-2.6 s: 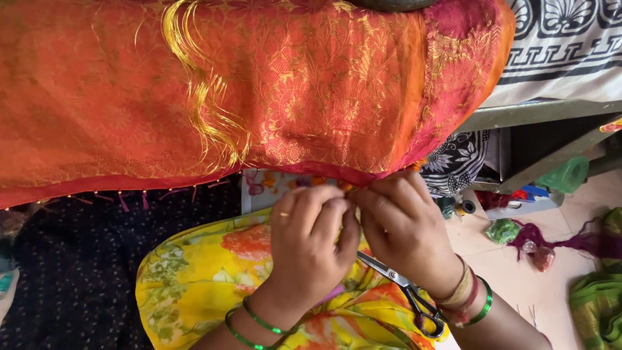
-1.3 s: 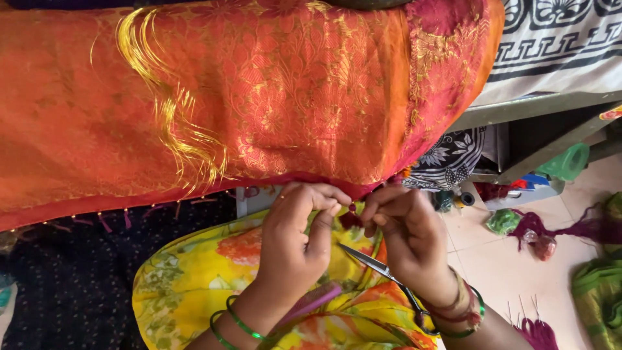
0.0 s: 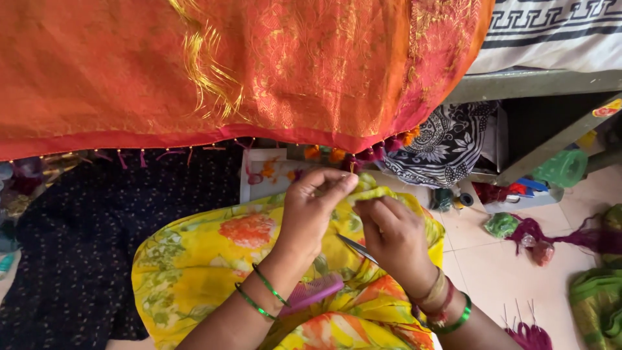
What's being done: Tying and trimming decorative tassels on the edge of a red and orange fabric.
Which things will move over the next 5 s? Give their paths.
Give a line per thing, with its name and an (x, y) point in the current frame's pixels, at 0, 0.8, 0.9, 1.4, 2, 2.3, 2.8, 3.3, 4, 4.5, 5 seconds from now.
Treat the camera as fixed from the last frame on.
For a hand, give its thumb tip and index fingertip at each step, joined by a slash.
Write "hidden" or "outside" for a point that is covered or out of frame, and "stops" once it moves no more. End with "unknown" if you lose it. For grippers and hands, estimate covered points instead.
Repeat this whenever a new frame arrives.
black-handled scissors: (367, 255) (422, 276) (416, 278) (407, 228) (408, 216) (418, 219) (448, 193) (447, 196) (429, 185) (398, 167) (414, 219)
short magenta thread tuft with needle: hidden hidden hidden hidden hidden (348, 146) (348, 146) (348, 147) (350, 158) (352, 166) (331, 175)
left hand: (351, 182)/(350, 180) (346, 142)/(344, 144) (346, 147)/(342, 151) (334, 162)/(332, 167) (337, 163)/(333, 166) (331, 139)/(316, 113) (350, 130)/(334, 110) (343, 145)/(340, 117) (344, 156)/(352, 162) (343, 157)/(352, 164) (321, 181)/(327, 184)
right hand: (365, 214)/(359, 209) (451, 310)/(447, 296) (443, 314)/(434, 301) (443, 286)/(440, 277) (438, 275)/(441, 269) (446, 280)/(453, 274) (468, 263)/(480, 257) (467, 261)/(487, 257) (455, 249)/(473, 208) (425, 224)/(453, 199) (434, 259)/(456, 238)

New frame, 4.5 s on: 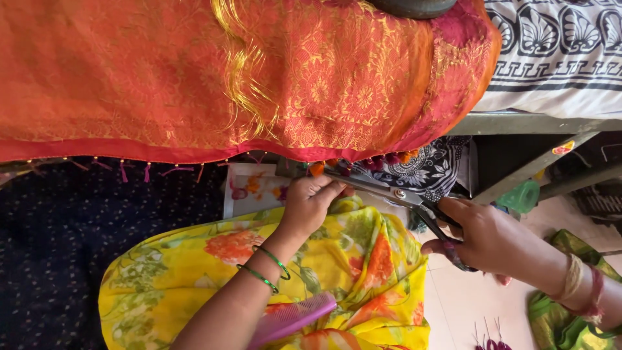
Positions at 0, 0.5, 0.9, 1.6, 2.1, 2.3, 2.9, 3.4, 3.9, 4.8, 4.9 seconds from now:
black-handled scissors: (400, 195) (407, 247) (321, 283) stops
red and orange saree: (272, 80) (272, 80) (272, 80) (263, 82) (264, 90) (280, 88) (271, 104) (251, 107) stops
short magenta thread tuft with needle: (345, 190) (323, 199) (306, 205) (371, 268) (422, 318) stops
left hand: (341, 182)/(349, 188) (315, 204)/(320, 207) (297, 191)/(307, 190) outside/(35, 91) (61, 104)/(83, 80) (86, 94)/(103, 71) (48, 144)/(68, 111) (360, 209)/(352, 159) (319, 177)/(319, 171) (302, 197)/(306, 195) (299, 197)/(303, 196)
right hand: (420, 250)/(444, 227) (423, 284)/(443, 264) (343, 263)/(343, 253) (372, 215)/(372, 212) (412, 236)/(409, 235) (423, 297)/(421, 294) (426, 244)/(421, 235) outside (463, 317)/(468, 324) (550, 329)/(552, 337) (552, 330)/(553, 338)

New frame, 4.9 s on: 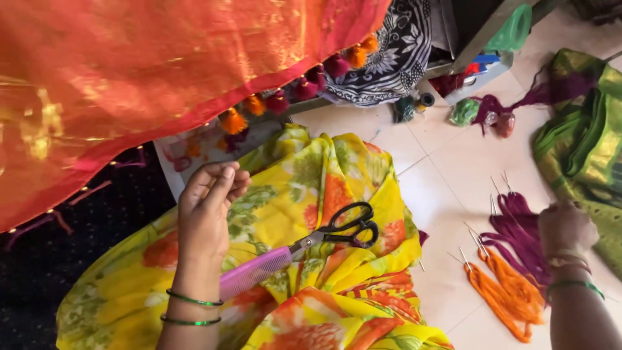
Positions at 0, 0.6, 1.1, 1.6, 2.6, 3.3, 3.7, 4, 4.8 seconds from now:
loose sewing needle: hidden hidden hidden (239, 222) hidden hidden hidden hidden (452, 191)
left hand: (227, 173)/(233, 168) outside (197, 343)/(214, 336) (217, 249)/(228, 238) (222, 178)/(216, 171) (242, 185)/(254, 168) (263, 189)/(269, 178) (261, 189)/(266, 186) (257, 188)/(264, 185)
right hand: (551, 207)/(554, 213) (577, 211)/(579, 210) unknown

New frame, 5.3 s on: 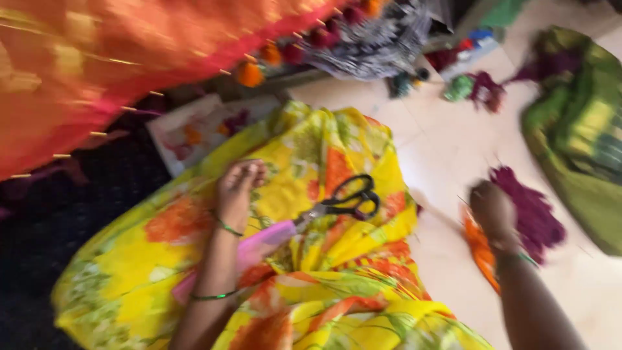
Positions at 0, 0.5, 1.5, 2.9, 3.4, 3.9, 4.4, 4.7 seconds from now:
pink comb: (249, 252) (249, 252) (249, 252) (321, 207) (347, 153) (379, 137) (358, 149) (356, 147)
long magenta thread bundle: hidden hidden hidden (454, 101) (353, 166) (340, 183) (336, 184) (329, 187)
left hand: (251, 166)/(259, 165) (255, 165)/(261, 164) (254, 166)/(261, 163) (477, 79)/(479, 68) (316, 218)/(320, 219) (287, 230)/(288, 232) (281, 235)/(283, 237) (272, 236)/(275, 236)
right hand: (470, 188)/(473, 191) (496, 199)/(498, 202) (497, 181)/(496, 181) (344, 219)/(335, 205) (390, 176)/(394, 169) (402, 159)/(406, 159) (396, 173)/(401, 167) (394, 175)/(395, 166)

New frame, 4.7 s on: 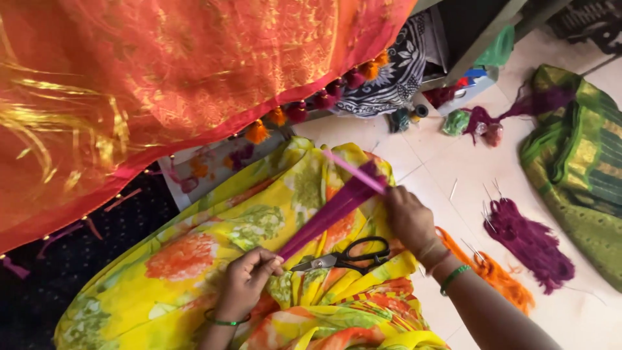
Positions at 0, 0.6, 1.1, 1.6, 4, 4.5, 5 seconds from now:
pink comb: (355, 172) (382, 151) (343, 186) (401, 161) (206, 337) stops
red and orange saree: (151, 83) (151, 83) (151, 83) (151, 83) (151, 83) (151, 83) (120, 64)
long magenta thread bundle: (330, 212) (326, 212) (322, 214) (316, 215) (477, 154) hidden hidden
left hand: (276, 263)/(278, 263) (264, 266)/(266, 267) (261, 266)/(264, 267) (245, 264)/(249, 263) (319, 247)/(315, 254) (205, 226)/(207, 224) (234, 140)/(232, 129)
right hand: (393, 199)/(393, 190) (399, 189)/(399, 182) (387, 209)/(384, 196) (408, 197)/(405, 194) unknown

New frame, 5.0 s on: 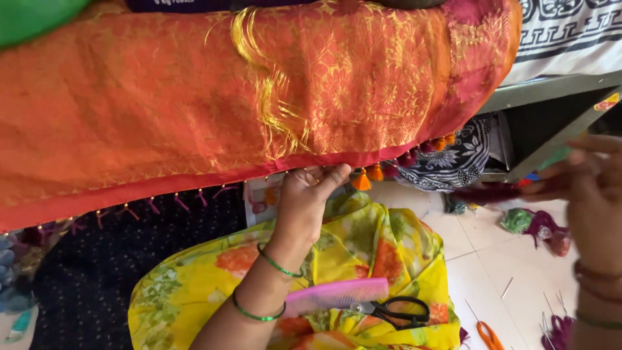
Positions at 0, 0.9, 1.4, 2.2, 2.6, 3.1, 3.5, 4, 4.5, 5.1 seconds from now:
red and orange saree: (267, 97) (272, 115) (272, 119) (278, 118) stops
long magenta thread bundle: hidden (374, 221) hidden hidden hidden hidden hidden (371, 216) (398, 219) (398, 206)
left hand: (344, 168)/(343, 160) (345, 197)/(347, 191) (355, 215)/(353, 206) (357, 215)/(356, 204) (358, 216)/(357, 204) (360, 216)/(359, 205) (364, 219)/(363, 207) (370, 199)/(377, 188) (384, 200)/(392, 197) (378, 188)/(387, 198)

